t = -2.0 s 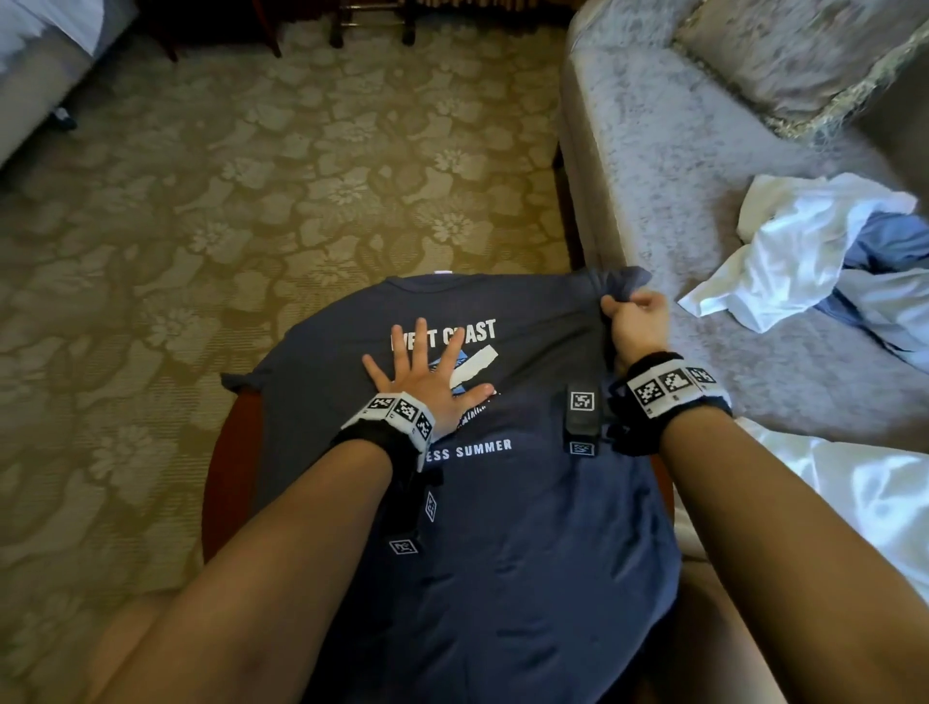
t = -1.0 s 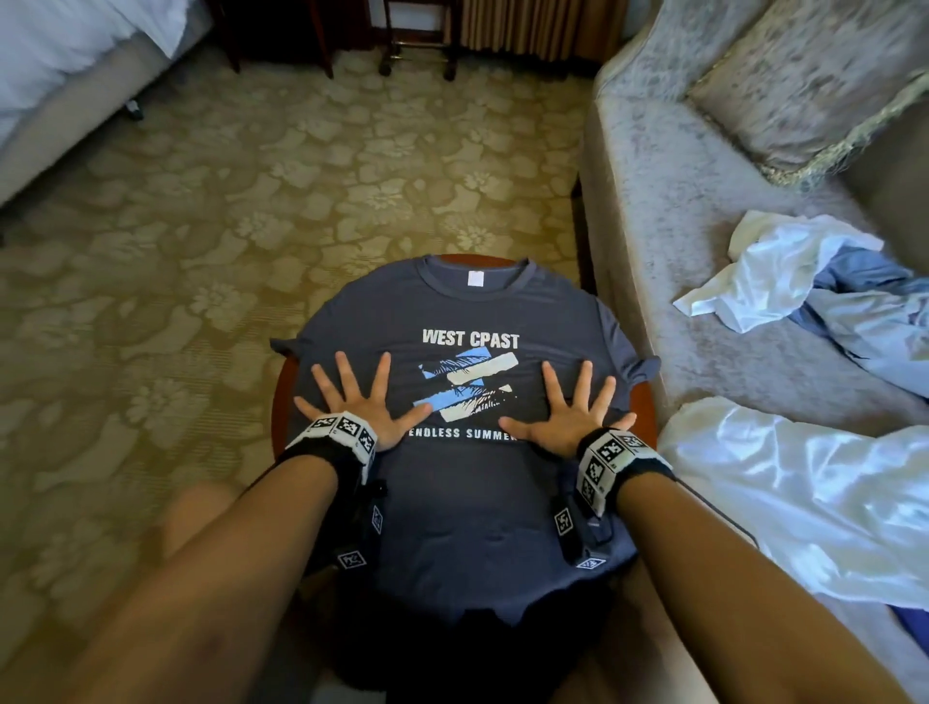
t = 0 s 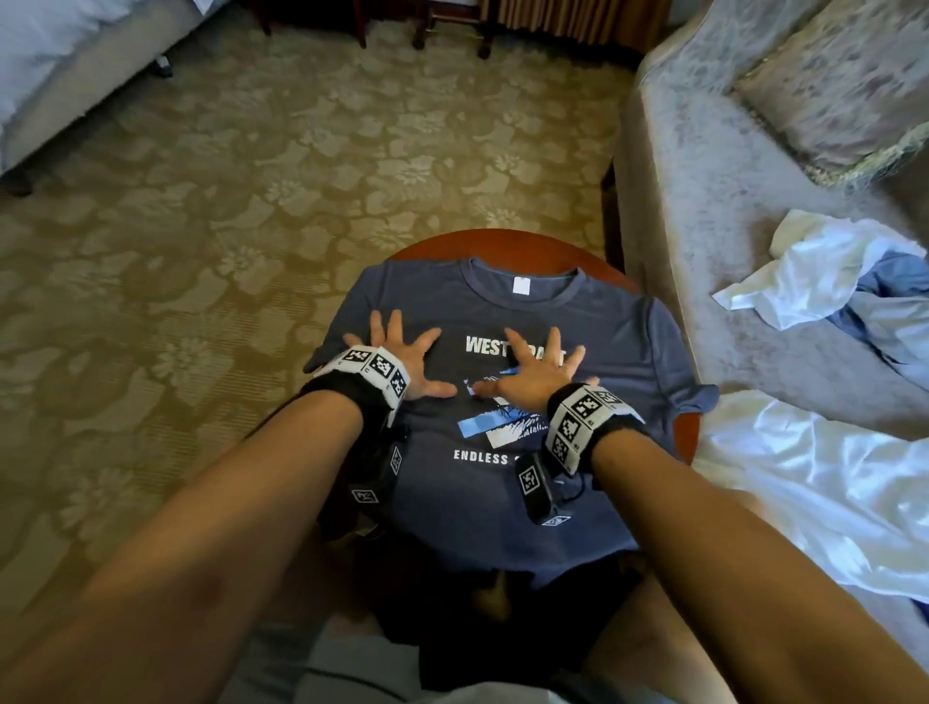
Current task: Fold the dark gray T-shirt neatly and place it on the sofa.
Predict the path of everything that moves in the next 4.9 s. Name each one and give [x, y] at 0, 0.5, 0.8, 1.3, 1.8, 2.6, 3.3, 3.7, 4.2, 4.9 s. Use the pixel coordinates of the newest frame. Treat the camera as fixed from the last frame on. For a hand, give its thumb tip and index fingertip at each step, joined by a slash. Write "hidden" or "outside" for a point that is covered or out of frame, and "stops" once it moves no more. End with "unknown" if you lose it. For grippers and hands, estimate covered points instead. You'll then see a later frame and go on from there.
dark gray T-shirt: [491, 433] [501, 428] [508, 420] [503, 420] [502, 429] [514, 431] [525, 427] [508, 432] stops
left hand: [455, 394]/[434, 329] [335, 320]/[351, 341] [323, 322]/[328, 334] [321, 294]/[331, 306] [468, 310]/[466, 276] [601, 386]/[583, 333] [545, 332]/[534, 295] [489, 359]/[472, 317] [484, 331]/[481, 327] [516, 370]/[496, 331]
right hand: [474, 388]/[509, 330] [413, 355]/[437, 311] [400, 361]/[432, 314] [398, 360]/[432, 313] [479, 344]/[476, 307] [698, 366]/[669, 374] [628, 334]/[637, 295] [578, 360]/[582, 329] [527, 361]/[542, 346] [542, 358]/[542, 338]

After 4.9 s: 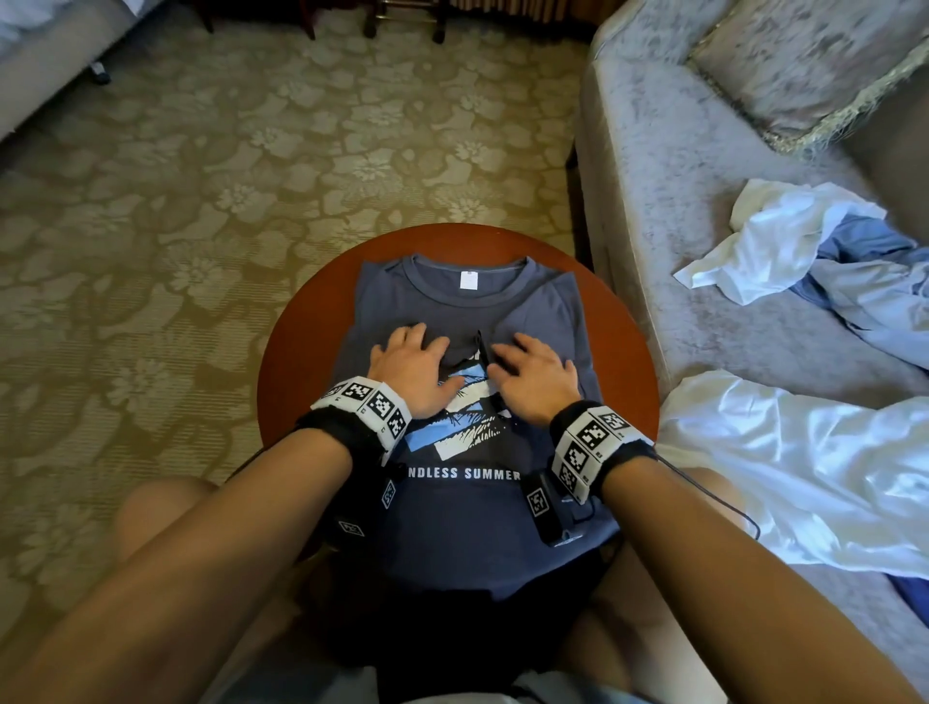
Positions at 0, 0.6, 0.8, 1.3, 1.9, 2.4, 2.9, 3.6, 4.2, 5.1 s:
dark gray T-shirt: [464, 435] [466, 413] [465, 410] [463, 407] [473, 377] [479, 430] [477, 438] [471, 380] stops
left hand: [465, 375]/[445, 334] [472, 351]/[455, 310] [449, 274]/[439, 272] [375, 245]/[374, 250] [358, 185]/[362, 172] [355, 384]/[354, 375] [367, 354]/[361, 330] [463, 352]/[443, 283] [382, 300]/[352, 274] [341, 334]/[311, 322]
right hand: [491, 360]/[493, 338] [471, 346]/[483, 314] [530, 263]/[524, 270] [553, 250]/[553, 245] [629, 216]/[624, 199] [597, 390]/[593, 387] [586, 385]/[584, 363] [480, 344]/[503, 291] [586, 319]/[623, 319] [585, 341]/[608, 330]

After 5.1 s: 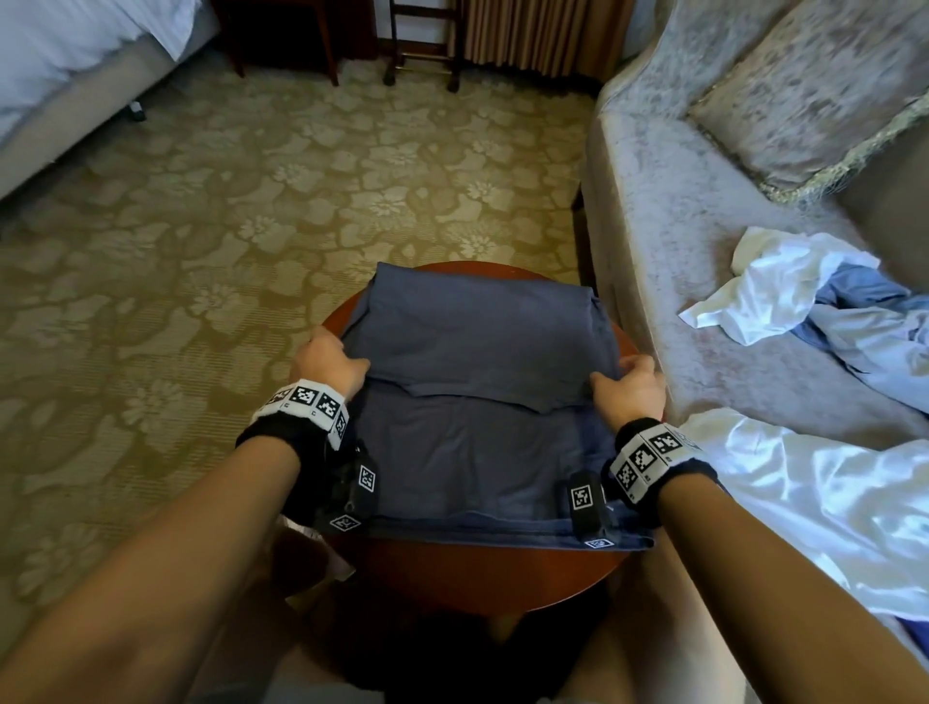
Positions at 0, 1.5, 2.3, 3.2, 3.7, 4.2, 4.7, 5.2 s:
dark gray T-shirt: [486, 406] [478, 416] [483, 432] [491, 471] [486, 430] [483, 429] [470, 436] [493, 448]
left hand: [365, 362]/[337, 350] [307, 451]/[282, 457] [319, 469]/[351, 464] [286, 416]/[300, 418] [335, 339]/[331, 360] [336, 343]/[332, 358] [412, 387]/[404, 377] [422, 397]/[402, 325]
right hand: [597, 376]/[619, 366] [645, 452]/[644, 431] [655, 503]/[625, 475] [702, 445]/[695, 446] [652, 378]/[651, 387] [654, 381]/[655, 389] [534, 390]/[512, 372] [528, 409]/[529, 387]

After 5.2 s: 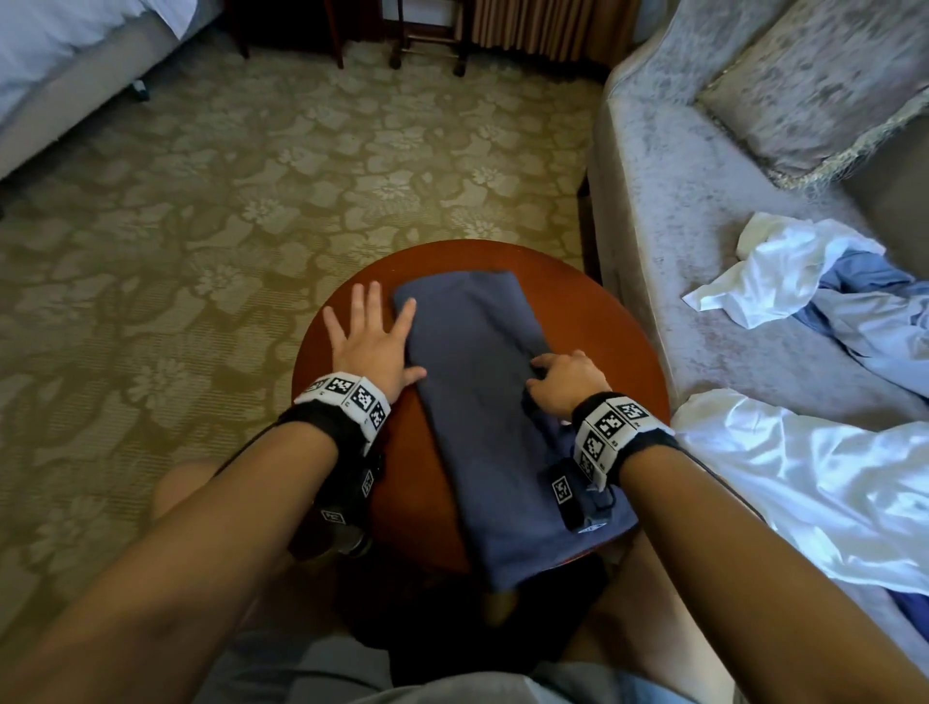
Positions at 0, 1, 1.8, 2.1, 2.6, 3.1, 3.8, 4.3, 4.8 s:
dark gray T-shirt: [496, 421] [500, 392] [510, 336] [507, 328] [510, 328] [498, 341] [503, 340] [492, 364] [513, 387]
left hand: [428, 370]/[409, 298] [436, 345]/[424, 337] [445, 275]/[431, 239] [436, 324]/[421, 317] [464, 327]/[442, 332] [431, 365]/[418, 360] [478, 353]/[474, 319] [438, 327]/[410, 332] [466, 338]/[428, 299]
right hand: [532, 383]/[533, 363] [569, 345]/[570, 344] [574, 285]/[565, 269] [562, 330]/[575, 339] [557, 325]/[571, 340] [536, 388]/[559, 385] [512, 372]/[519, 338] [558, 347]/[579, 348] [588, 363]/[607, 393]

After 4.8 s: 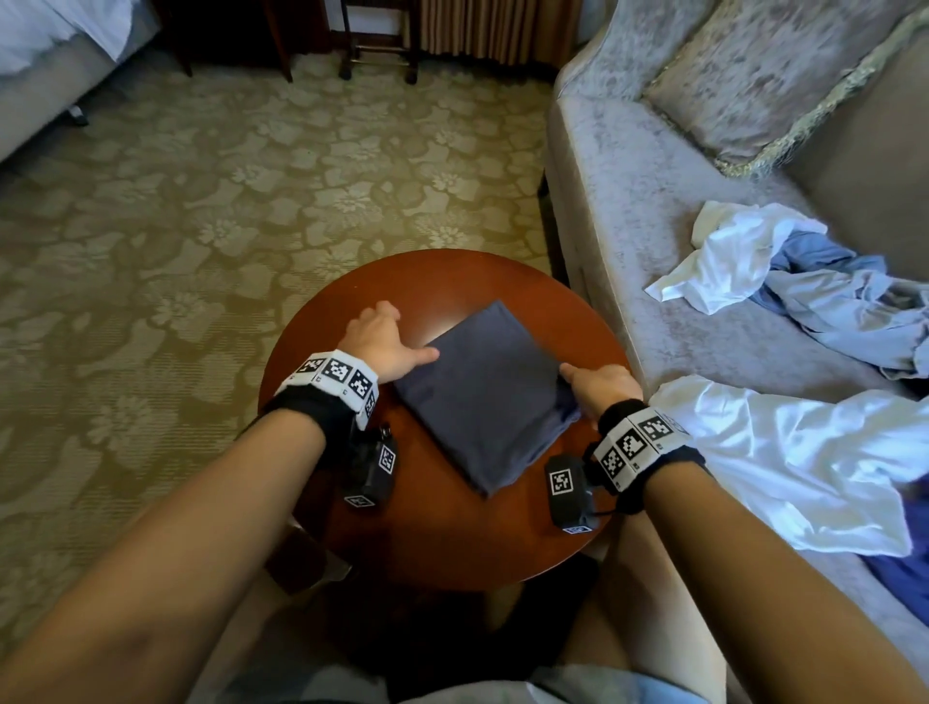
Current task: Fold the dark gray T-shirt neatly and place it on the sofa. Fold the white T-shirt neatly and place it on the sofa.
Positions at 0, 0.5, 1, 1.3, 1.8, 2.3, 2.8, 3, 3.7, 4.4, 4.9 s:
dark gray T-shirt: [486, 395] [495, 420] [609, 409] outside outside outside outside outside outside outside hidden
white T-shirt: [798, 457] [798, 457] [798, 457] [798, 457] [798, 457] [798, 457] [798, 457] [798, 457] [786, 449] [733, 419] [543, 484]
left hand: [433, 351]/[392, 314] [465, 391]/[447, 409] [576, 357]/[548, 359] outside/[908, 503] outside outside outside outside [776, 525]/[758, 494] [751, 324]/[769, 329] [478, 370]/[514, 351]
right hand: [557, 364]/[578, 392] [535, 418]/[549, 432] [697, 415]/[696, 421] outside outside outside outside outside [809, 547]/[810, 529] [733, 449]/[800, 401] [575, 479]/[546, 418]

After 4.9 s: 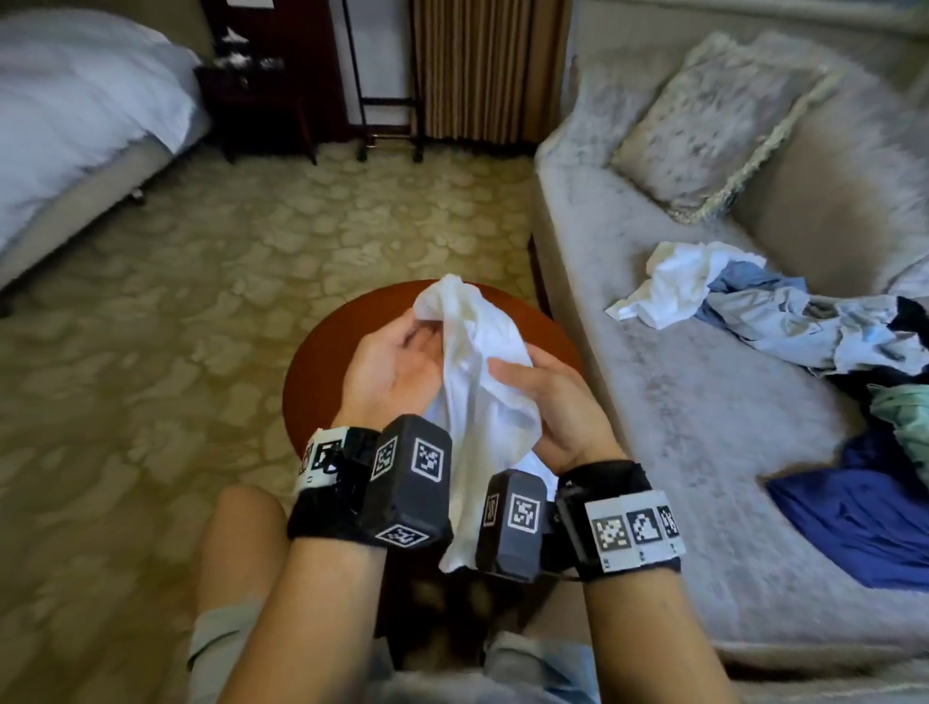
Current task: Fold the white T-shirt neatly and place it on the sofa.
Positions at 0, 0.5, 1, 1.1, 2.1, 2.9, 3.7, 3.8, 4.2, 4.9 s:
white T-shirt: [482, 406] [416, 394] [412, 374] [413, 383] [448, 377] [450, 387] [440, 484] [441, 517] [436, 465] [438, 417]
left hand: [426, 311]/[449, 301] [391, 342]/[407, 336] [343, 281]/[390, 281] [356, 286]/[397, 289] [428, 344]/[429, 359] [425, 316]/[428, 318] [431, 396]/[415, 452] [438, 443]/[409, 488] [340, 426]/[346, 416] [346, 322]/[349, 311]
right hand: [484, 372]/[477, 351] [464, 276]/[431, 276] [440, 351]/[427, 348] [458, 340]/[441, 336] [484, 304]/[444, 325] [465, 325]/[466, 324] [461, 428]/[452, 441] [466, 442]/[469, 449] [513, 376]/[512, 384] [526, 327]/[511, 337]

